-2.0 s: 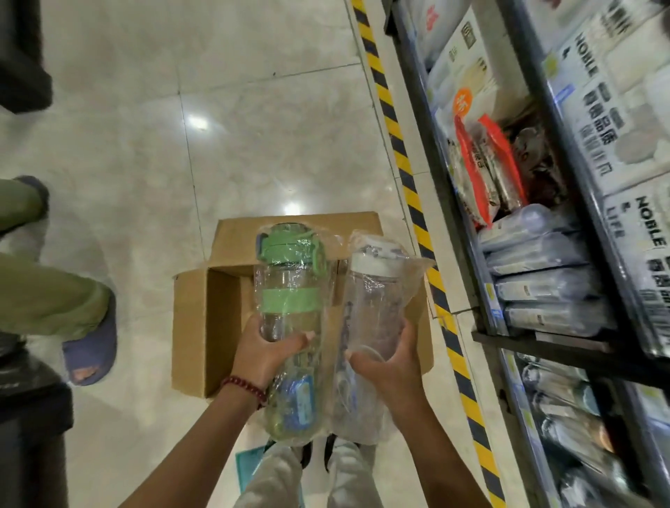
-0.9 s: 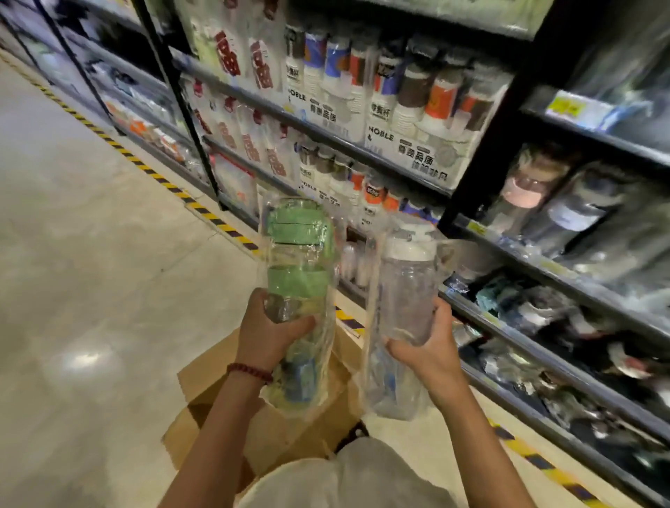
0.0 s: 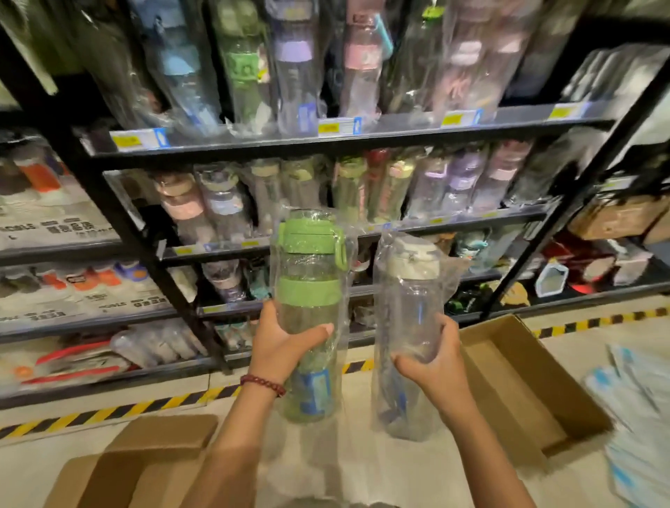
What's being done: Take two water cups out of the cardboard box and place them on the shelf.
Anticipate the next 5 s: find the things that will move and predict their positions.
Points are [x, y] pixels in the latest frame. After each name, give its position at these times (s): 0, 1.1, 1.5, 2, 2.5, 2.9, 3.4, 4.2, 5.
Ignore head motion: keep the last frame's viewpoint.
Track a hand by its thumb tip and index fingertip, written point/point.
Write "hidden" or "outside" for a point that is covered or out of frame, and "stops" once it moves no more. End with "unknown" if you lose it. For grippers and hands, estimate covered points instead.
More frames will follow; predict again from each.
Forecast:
clear bottle with green lid and band: [310, 312] [518, 144] [559, 84] [579, 60] [585, 45] [586, 46] [596, 41] [583, 45] [564, 52]
clear bottle with white lid: [410, 333] [579, 172] [624, 94] [641, 58] [632, 51] [636, 47] [643, 44] [638, 44] [633, 58]
left hand: [337, 331]/[301, 297] [533, 157]/[514, 132] [583, 86]/[552, 76] [605, 53]/[569, 48] [613, 36]/[573, 30] [613, 35]/[572, 29] [623, 33]/[586, 24] [612, 31]/[571, 26] [583, 54]/[555, 47]
right hand: [390, 352]/[428, 314] [560, 175]/[603, 164] [607, 97]/[645, 79] [627, 57]/[659, 37] [617, 52]/[644, 28] [635, 43]/[637, 25] [643, 36]/[649, 17] [618, 46]/[667, 12] [625, 49]/[640, 36]

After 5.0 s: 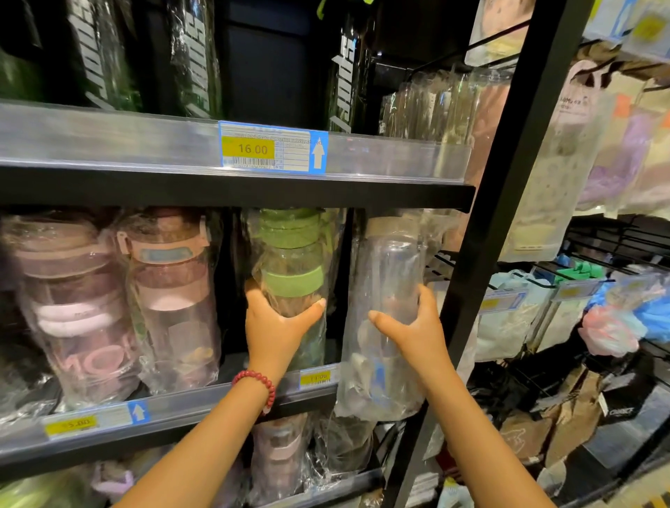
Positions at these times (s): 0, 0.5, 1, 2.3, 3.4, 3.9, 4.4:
clear bottle with green lid and band: [292, 295] [267, 297] [268, 295] [270, 297] [264, 293] [274, 293] [272, 291]
clear bottle with white lid: [387, 314] [373, 292] [368, 289] [349, 287] [361, 282] [357, 286] [352, 285]
left hand: [322, 300]/[278, 287] [296, 306]/[253, 291] [298, 309]/[251, 287] [294, 333]/[254, 312] [291, 333]/[243, 315] [292, 337]/[253, 309] [294, 337]/[250, 312]
right hand: [363, 309]/[399, 277] [375, 279]/[390, 269] [338, 300]/[381, 275] [327, 315]/[364, 270] [329, 332]/[381, 283] [328, 337]/[379, 283] [325, 338]/[374, 282]

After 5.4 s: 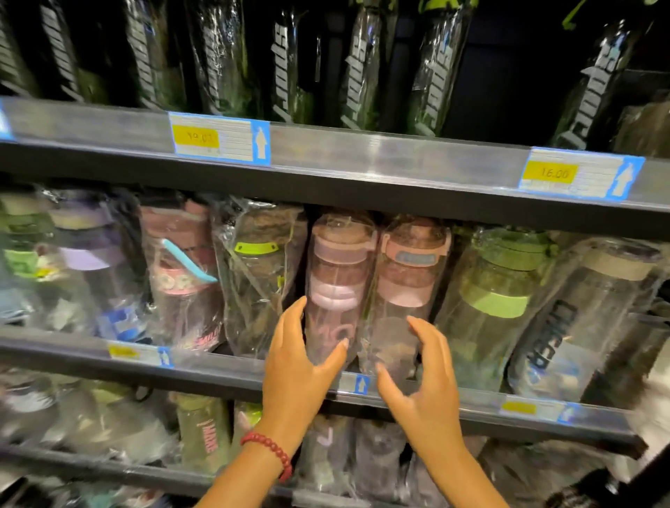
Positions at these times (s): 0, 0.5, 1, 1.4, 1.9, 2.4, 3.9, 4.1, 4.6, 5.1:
dark bottle with lime lid tab: [256, 281] [256, 281] [261, 283] [265, 282] [272, 281] [273, 280] [197, 275] stops
green bottle with rabbit picture: [29, 262] [29, 262] [29, 262] [29, 262] [29, 262] [29, 262] [29, 262] [29, 262] [56, 256] [64, 259]
purple bottle: [96, 267] [96, 267] [96, 267] [96, 267] [96, 267] [96, 267] [96, 267] [96, 267] [110, 261] [112, 262]
left hand: [349, 337]/[310, 290] [186, 309]/[145, 282] [205, 296]/[176, 284] [195, 300]/[177, 281] [198, 315]/[178, 288] [197, 315]/[178, 284] outside [24, 295]/[13, 251] [66, 286]/[40, 275] [59, 293]/[58, 273]
right hand: [377, 361]/[401, 313] [243, 338]/[286, 288] [227, 320]/[296, 278] [239, 324]/[274, 291] [229, 321]/[294, 289] [230, 321]/[288, 300] [55, 287]/[99, 251] [76, 298]/[140, 261] [76, 297]/[137, 281] [85, 297]/[136, 275]

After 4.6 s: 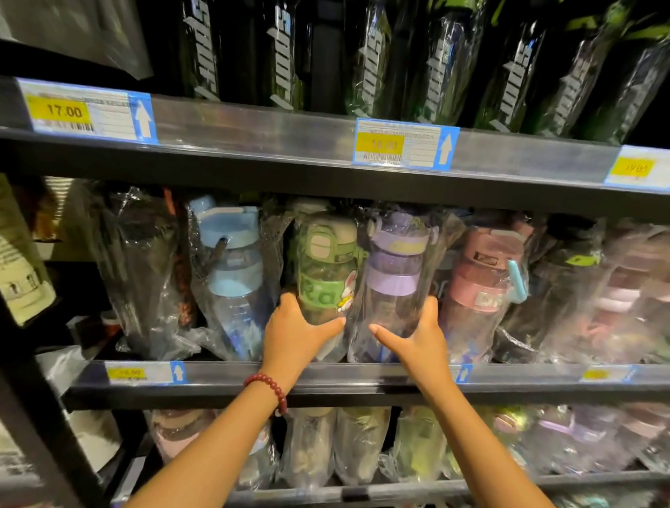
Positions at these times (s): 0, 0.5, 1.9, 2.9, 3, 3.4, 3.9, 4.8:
left hand: [343, 316]/[302, 306] [334, 324]/[304, 302] [347, 305]/[313, 293] [343, 308]/[318, 299] [344, 308]/[320, 301] [353, 324]/[311, 310] [343, 322]/[310, 307] [152, 302]/[81, 273]
right hand: [366, 326]/[409, 303] [373, 325]/[407, 296] [376, 329]/[415, 297] [379, 323]/[416, 308] [379, 323]/[415, 309] [379, 323]/[415, 307] [376, 326]/[412, 308] [249, 328]/[275, 280]

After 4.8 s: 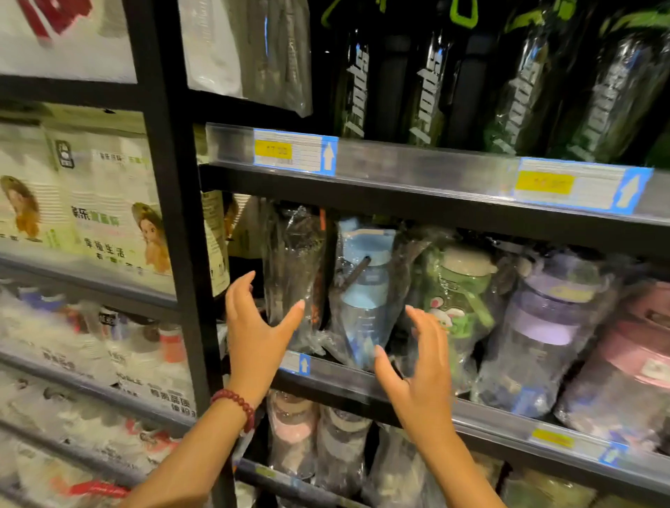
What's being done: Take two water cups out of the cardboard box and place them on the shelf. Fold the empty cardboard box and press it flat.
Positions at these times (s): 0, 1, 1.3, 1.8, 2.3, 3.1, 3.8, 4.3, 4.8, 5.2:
light blue bottle: [364, 295] [375, 299] [380, 301] [378, 301] [382, 300] [368, 300] [368, 300] hidden hidden hidden
left hand: [299, 300]/[255, 268] [314, 303]/[287, 289] [315, 304]/[289, 293] [318, 309]/[283, 295] [314, 310]/[288, 299] [301, 351]/[262, 297] outside unknown
right hand: [378, 341]/[405, 300] [337, 328]/[379, 328] [339, 325]/[381, 330] [339, 328]/[382, 330] [343, 332]/[383, 333] [349, 374]/[387, 329] outside unknown

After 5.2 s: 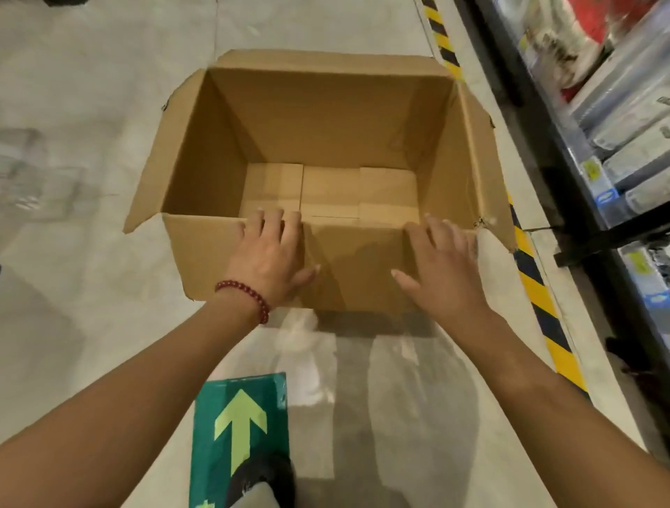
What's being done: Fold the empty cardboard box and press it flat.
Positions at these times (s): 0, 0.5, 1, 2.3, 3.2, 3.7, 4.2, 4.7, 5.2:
brown cardboard box: [325, 183] [327, 197] [328, 229] [296, 316] [259, 311] [260, 276] [228, 273] [187, 283] [208, 264]
left hand: [322, 266]/[298, 208] [319, 310]/[290, 259] [309, 378]/[289, 310] [217, 333]/[177, 260] [206, 350]/[201, 337] [240, 357]/[240, 333] [156, 343]/[178, 316] [160, 352]/[167, 297] [306, 377]/[274, 284]
right hand: [395, 263]/[413, 218] [390, 312]/[403, 271] [421, 354]/[455, 335] [441, 343]/[471, 305] [437, 351]/[419, 351] [448, 285]/[460, 237] [390, 334]/[394, 332] [261, 370]/[263, 376] [302, 265]/[311, 216]

